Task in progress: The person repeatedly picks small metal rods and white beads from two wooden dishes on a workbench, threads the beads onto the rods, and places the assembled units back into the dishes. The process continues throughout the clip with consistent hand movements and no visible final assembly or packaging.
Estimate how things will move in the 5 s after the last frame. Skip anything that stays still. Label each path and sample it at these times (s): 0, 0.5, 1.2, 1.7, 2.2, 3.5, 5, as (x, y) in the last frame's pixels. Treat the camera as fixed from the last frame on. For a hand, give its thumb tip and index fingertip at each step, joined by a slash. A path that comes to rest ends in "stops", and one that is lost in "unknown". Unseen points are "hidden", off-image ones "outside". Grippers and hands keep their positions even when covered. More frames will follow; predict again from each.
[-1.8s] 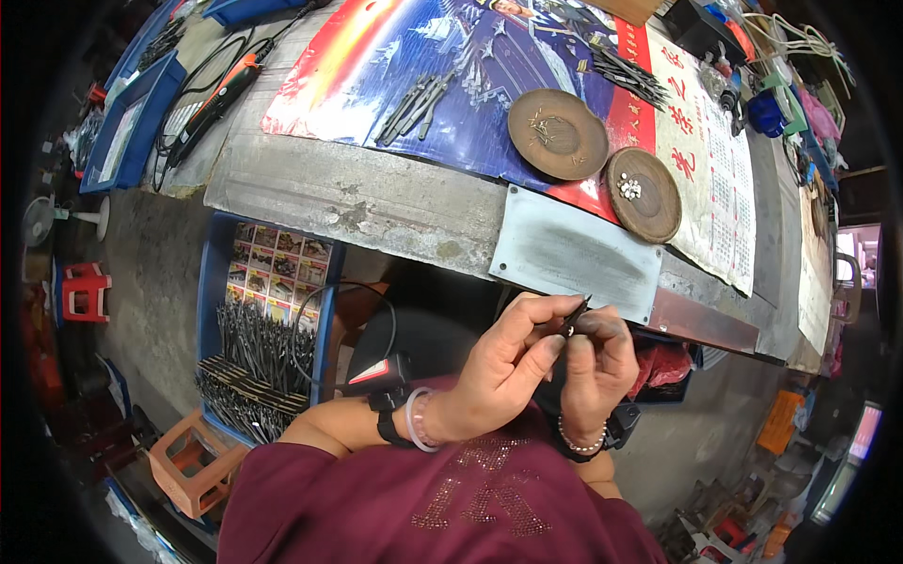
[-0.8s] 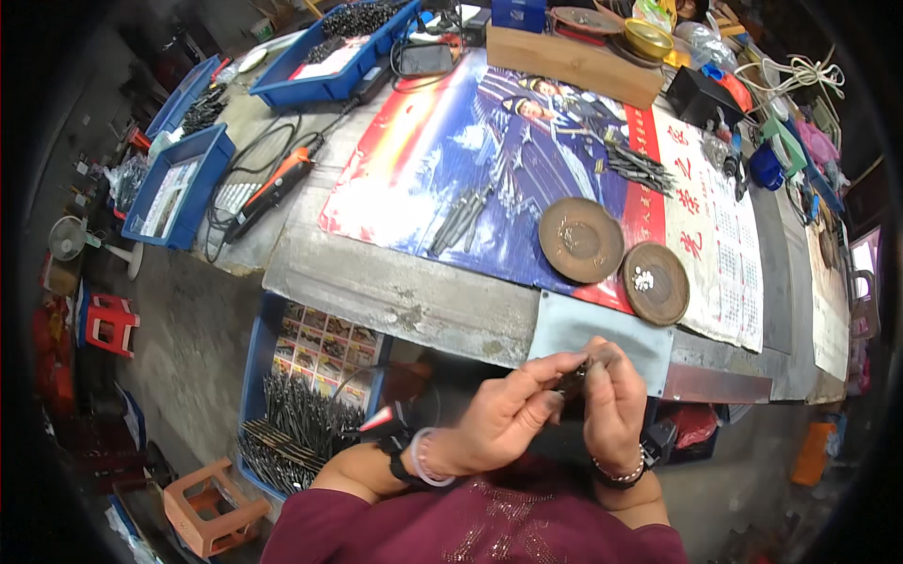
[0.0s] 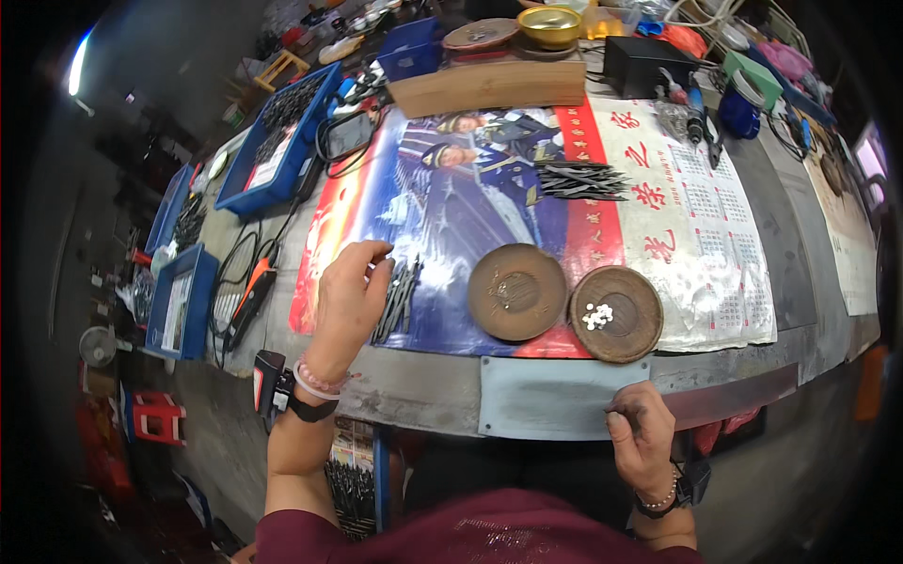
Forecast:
bunch of black metal tweezers: (580, 180) (589, 183) (593, 220) (581, 213) stops
black metal tweezers: hidden hidden hidden hidden (564, 440) (472, 467) (531, 492)
left hand: (388, 259)/(392, 245) (588, 209)/(590, 149) (580, 240)/(590, 208) (584, 225)/(580, 213) (557, 452)/(560, 434) (468, 478)/(484, 458) (523, 499)/(517, 489)
right hand: (606, 415)/(616, 410) (591, 424)/(606, 417) (584, 426)/(601, 420) (589, 417)/(602, 414) (579, 448)/(583, 438) (542, 261)/(546, 252) (527, 481)/(520, 468)

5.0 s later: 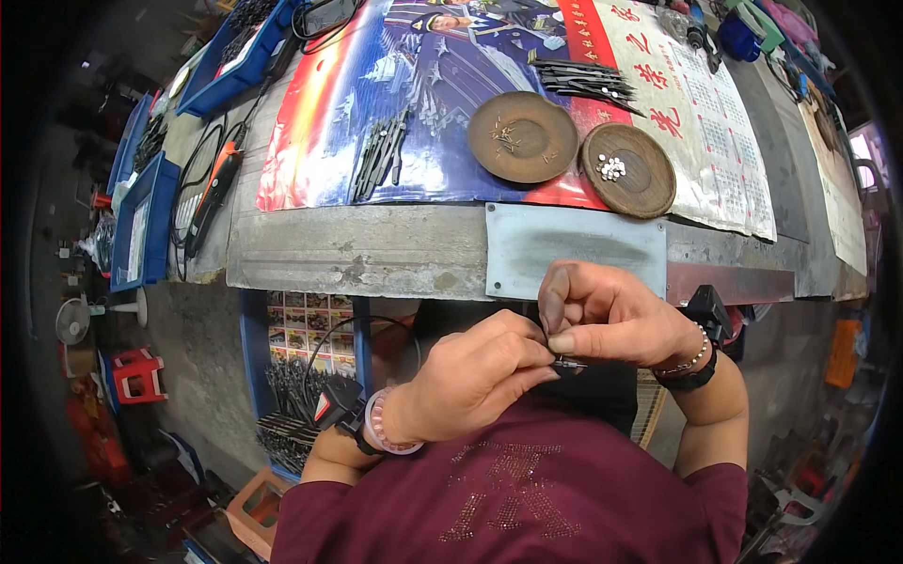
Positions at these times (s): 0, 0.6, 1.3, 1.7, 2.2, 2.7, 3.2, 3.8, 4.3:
black metal tweezers: (562, 364) (566, 373) (558, 397) (557, 367) (555, 333) (558, 343) (545, 307) (568, 319) (577, 321)
left hand: (549, 375)/(546, 359) (552, 386)/(553, 366) (542, 403)/(541, 390) (532, 345)/(551, 322) (540, 342)/(555, 322) (547, 350)/(561, 332) (537, 323)/(548, 296) (556, 334)/(561, 312) (563, 337)/(577, 305)
right hand: (561, 343)/(551, 326) (566, 361)/(568, 338) (558, 393)/(556, 377) (582, 351)/(572, 335) (633, 179)/(640, 172) (630, 172)/(636, 163) (601, 310)/(603, 285) (585, 310)/(599, 301) (574, 327)/(597, 316)

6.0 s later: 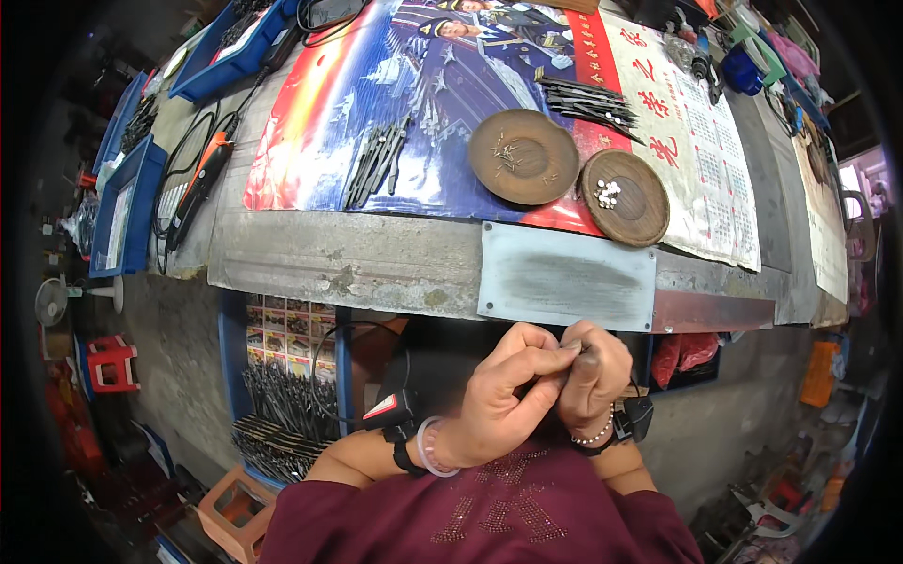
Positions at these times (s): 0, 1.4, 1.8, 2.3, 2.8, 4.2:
black metal tweezers: hidden (582, 304) (604, 286) (595, 295) (584, 306) (559, 348)
small silver bead: hidden hidden hidden hidden (590, 307) (560, 359)
left hand: (554, 378)/(574, 356) (566, 315)/(588, 300) (568, 294)/(599, 281) (574, 297)/(613, 284) (568, 323)/(590, 291) (543, 377)/(559, 332)
right hand: (558, 352)/(565, 360) (678, 282)/(677, 285) (678, 288)/(677, 293) (677, 287)/(677, 294) (598, 346)/(607, 339) (548, 362)/(562, 352)

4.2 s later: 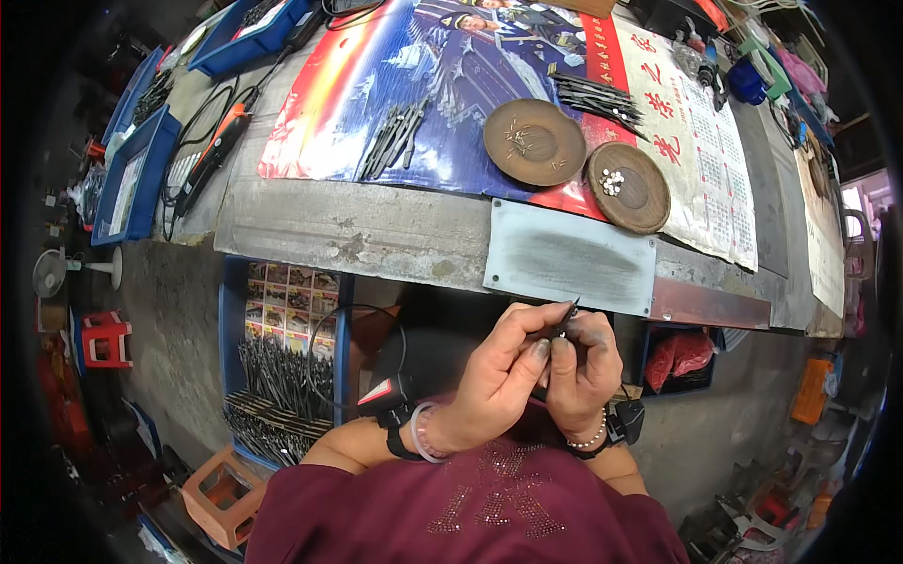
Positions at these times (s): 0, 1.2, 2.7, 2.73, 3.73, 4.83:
black metal tweezers: (562, 323) (394, 113) hidden hidden hidden hidden
black metal tweezers: hidden hidden (625, 115) (625, 115) (472, 317) (497, 313)
left hand: (545, 350)/(563, 306) (385, 127)/(388, 114) (619, 112)/(618, 107) (618, 105)/(617, 99) (461, 330)/(475, 313) (491, 326)/(503, 310)
right hand: (550, 337)/(564, 328) (590, 288)/(579, 288) (542, 314)/(551, 307) (542, 314)/(551, 307) (563, 170)/(565, 156) (561, 127)/(554, 125)

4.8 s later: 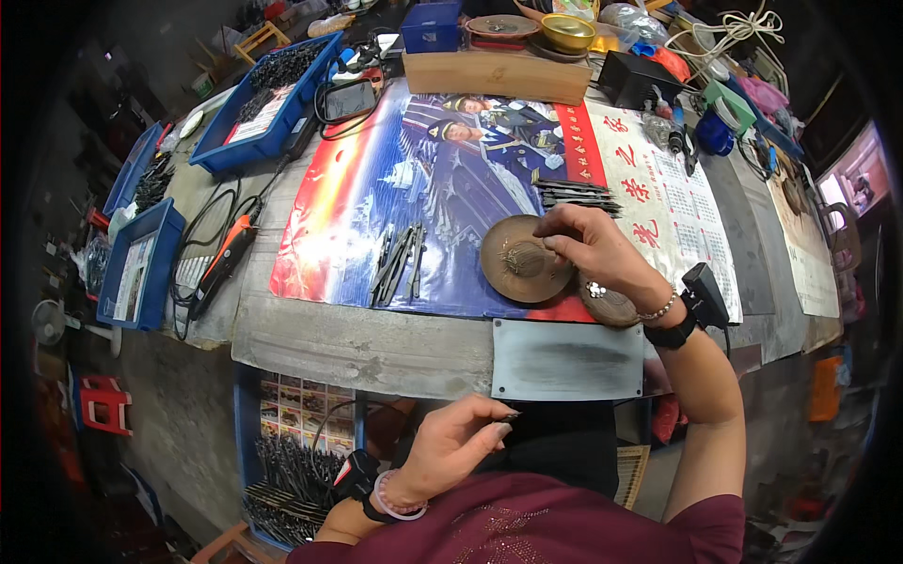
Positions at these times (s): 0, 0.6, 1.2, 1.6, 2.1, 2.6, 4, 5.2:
black metal tweezers: (505, 417) (520, 431) (548, 453) (543, 440) (537, 426) (536, 419) (560, 428) (549, 436)
left hand: (501, 429)/(510, 414) (509, 441)/(511, 425) (535, 460)/(532, 449) (525, 461)/(531, 448) (530, 433)/(538, 419) (527, 429)/(536, 415) (549, 442)/(563, 423) (538, 456)/(548, 427)
right hand: (548, 239)/(541, 236) (536, 370)/(526, 352) (548, 443)/(537, 431) (549, 470)/(544, 461) (619, 283)/(622, 274) (624, 291)/(630, 284) (559, 435)/(575, 419) (571, 416)/(624, 357)

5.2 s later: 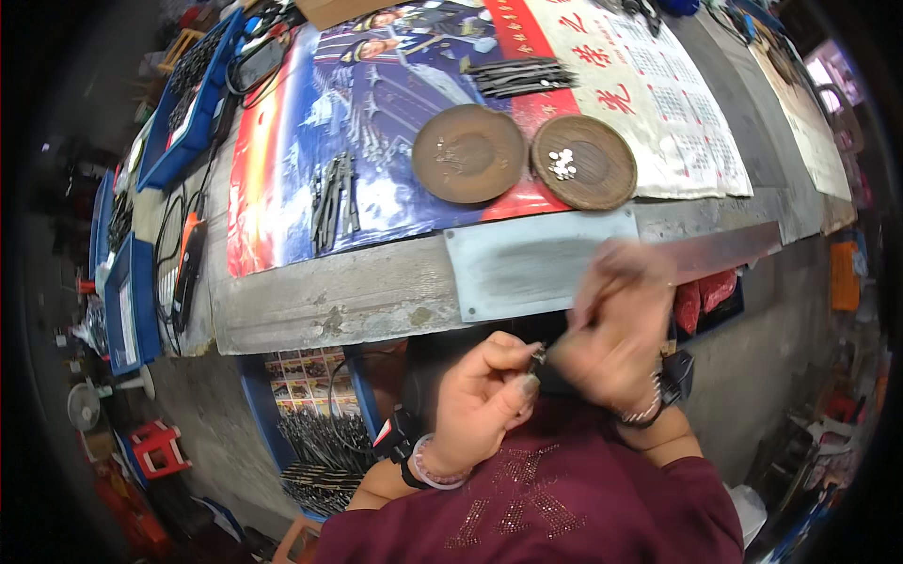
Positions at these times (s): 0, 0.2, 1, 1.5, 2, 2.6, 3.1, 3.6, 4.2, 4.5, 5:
black metal tweezers: (536, 361) (526, 363) (529, 345) (568, 267) (503, 269) (557, 259) (564, 308) (559, 339) (556, 352) (554, 348) (544, 334)
small silver bead: (540, 358) (529, 359) hidden hidden hidden hidden (570, 306) (568, 324) (565, 345) (558, 345) (547, 345)
left hand: (528, 387)/(532, 350) (522, 381)/(517, 351) (512, 350)/(519, 321) (549, 278)/(571, 255) (473, 292)/(510, 261) (523, 280)/(558, 255) (550, 335)/(560, 293) (549, 368)/(549, 331) (543, 373)/(550, 337) (545, 367)/(548, 330) (534, 362)/(533, 315)
right hand: (550, 337)/(605, 249) (525, 349)/(584, 247) (601, 272)/(622, 241) (645, 235)/(650, 241) (649, 245)/(658, 250) (647, 242)/(655, 250) (567, 321)/(573, 308) (550, 341)/(562, 339) (556, 344)/(563, 341) (554, 337)/(561, 339) (539, 351)/(550, 340)

